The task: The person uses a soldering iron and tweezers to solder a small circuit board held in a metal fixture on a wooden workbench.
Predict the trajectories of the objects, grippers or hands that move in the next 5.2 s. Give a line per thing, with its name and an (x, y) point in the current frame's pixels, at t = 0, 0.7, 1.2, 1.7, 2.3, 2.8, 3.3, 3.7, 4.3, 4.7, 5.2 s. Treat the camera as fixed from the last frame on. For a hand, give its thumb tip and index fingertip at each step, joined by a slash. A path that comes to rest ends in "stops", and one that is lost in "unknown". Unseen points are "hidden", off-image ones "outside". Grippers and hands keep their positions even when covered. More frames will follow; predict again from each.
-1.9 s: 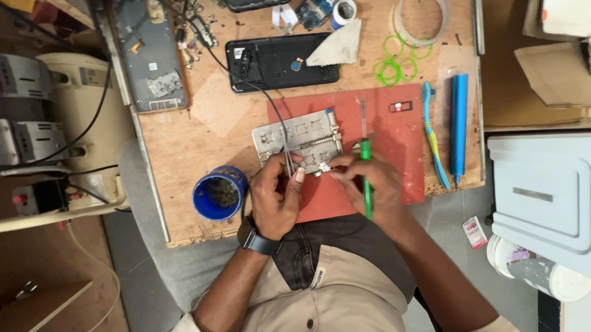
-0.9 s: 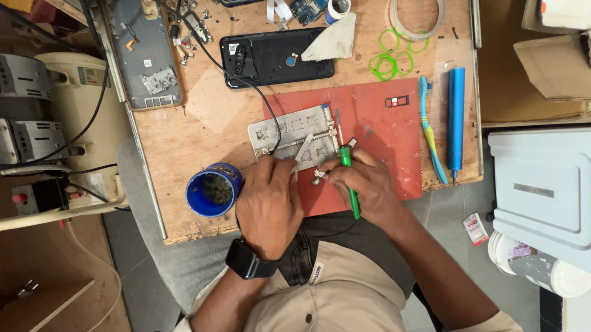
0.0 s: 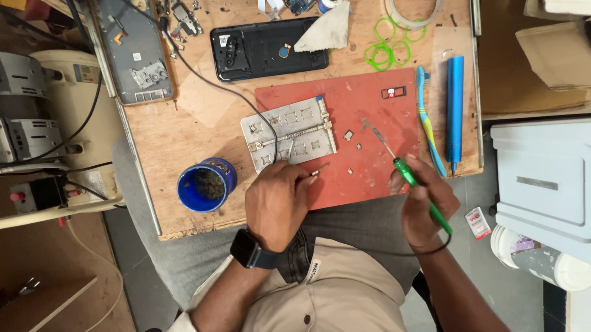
green soldering iron: (409, 179) (404, 196) (397, 191) (389, 200) (375, 205) (373, 205) (381, 205) (376, 208) (369, 211) stops
left hand: (309, 178)/(304, 174) (317, 180)/(311, 177) (317, 180)/(312, 175) (320, 184)/(313, 177) (320, 184)/(313, 177) (320, 184)/(312, 177) (321, 181)/(313, 181) stops
right hand: (418, 194)/(409, 159) (399, 191)/(404, 190) (386, 190)/(397, 182) (377, 193)/(386, 192) (362, 196)/(372, 196) (360, 197)/(370, 195) (370, 197)/(378, 192) (367, 200)/(374, 197) (358, 202)/(367, 199) stops

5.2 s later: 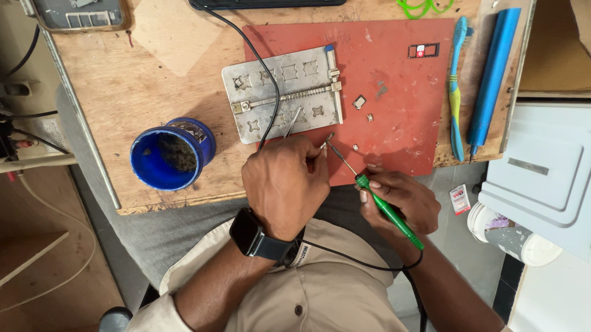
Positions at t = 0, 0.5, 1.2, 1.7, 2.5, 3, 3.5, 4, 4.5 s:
green soldering iron: (375, 196) (364, 201) (366, 204) (384, 198) (420, 165) (405, 156) (403, 155) (403, 153) (405, 147)
left hand: (321, 153)/(314, 160) (320, 155)/(313, 164) (319, 155)/(312, 163) (312, 155)/(308, 154) (327, 147)/(331, 130) (317, 137)/(324, 126) (316, 136)/(325, 126) (317, 137)/(326, 126) (320, 142)/(330, 132)
right hand: (361, 180)/(375, 181) (353, 188)/(366, 190) (353, 193)/(361, 192) (371, 189)/(387, 182) (409, 166)/(418, 155) (387, 143)/(396, 152) (383, 143)/(392, 150) (384, 141)/(393, 151) (379, 134)/(394, 146)

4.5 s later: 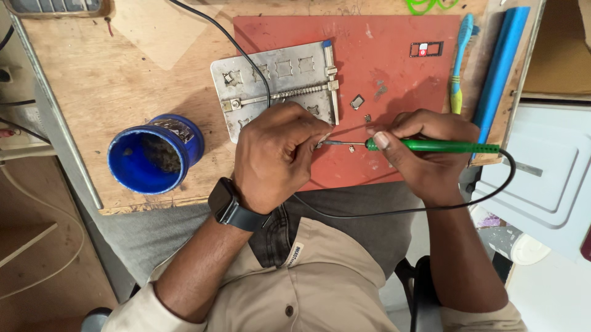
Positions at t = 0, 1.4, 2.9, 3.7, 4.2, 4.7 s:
green soldering iron: (404, 145) (390, 188) (367, 203) (391, 189) stops
small circuit board: (321, 141) (312, 141) (305, 146) (317, 150) stops
metal tweezers: hidden (274, 106) hidden (253, 156) stops
left hand: (317, 138)/(327, 128) (301, 142)/(314, 134) (297, 154)/(289, 153) (314, 171)/(317, 162) stops
right hand: (378, 131)/(393, 144) (357, 165)/(376, 169) (352, 191)/(366, 187) (378, 177)/(385, 177) (376, 173)/(383, 176) (377, 172)/(383, 176)

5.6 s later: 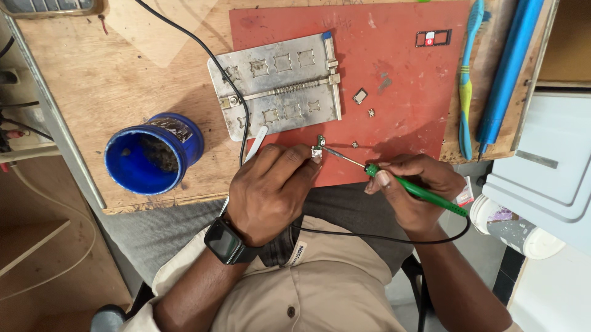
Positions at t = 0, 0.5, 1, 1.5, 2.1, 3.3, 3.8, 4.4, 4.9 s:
green soldering iron: (394, 181) (395, 181) (395, 182) (394, 183) (395, 183) (396, 182) (395, 182) (405, 178) (398, 193)
left hand: (312, 168)/(312, 163) (312, 168)/(313, 161) (313, 169)/(313, 162) (313, 168)/(313, 162) (313, 170)/(313, 162) (314, 169)/(312, 164) (314, 168)/(314, 162) (300, 181)/(310, 163) (302, 167)/(297, 162)
right hand: (382, 169)/(390, 172) (383, 170)/(392, 174) (383, 170)/(392, 174) (382, 169)/(389, 174) (384, 169)/(392, 175) (386, 170)/(394, 175) (383, 169)/(391, 174) (394, 178)/(399, 169) (387, 191)/(397, 178)

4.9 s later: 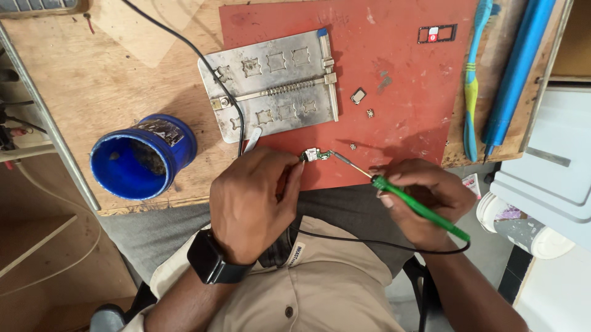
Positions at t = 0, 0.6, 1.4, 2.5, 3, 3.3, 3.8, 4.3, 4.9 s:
green soldering iron: (399, 195) (389, 198) stops
left hand: (298, 168)/(292, 162) (309, 160)/(298, 165) stops
right hand: (387, 192)/(398, 180) (372, 195)/(382, 187) stops

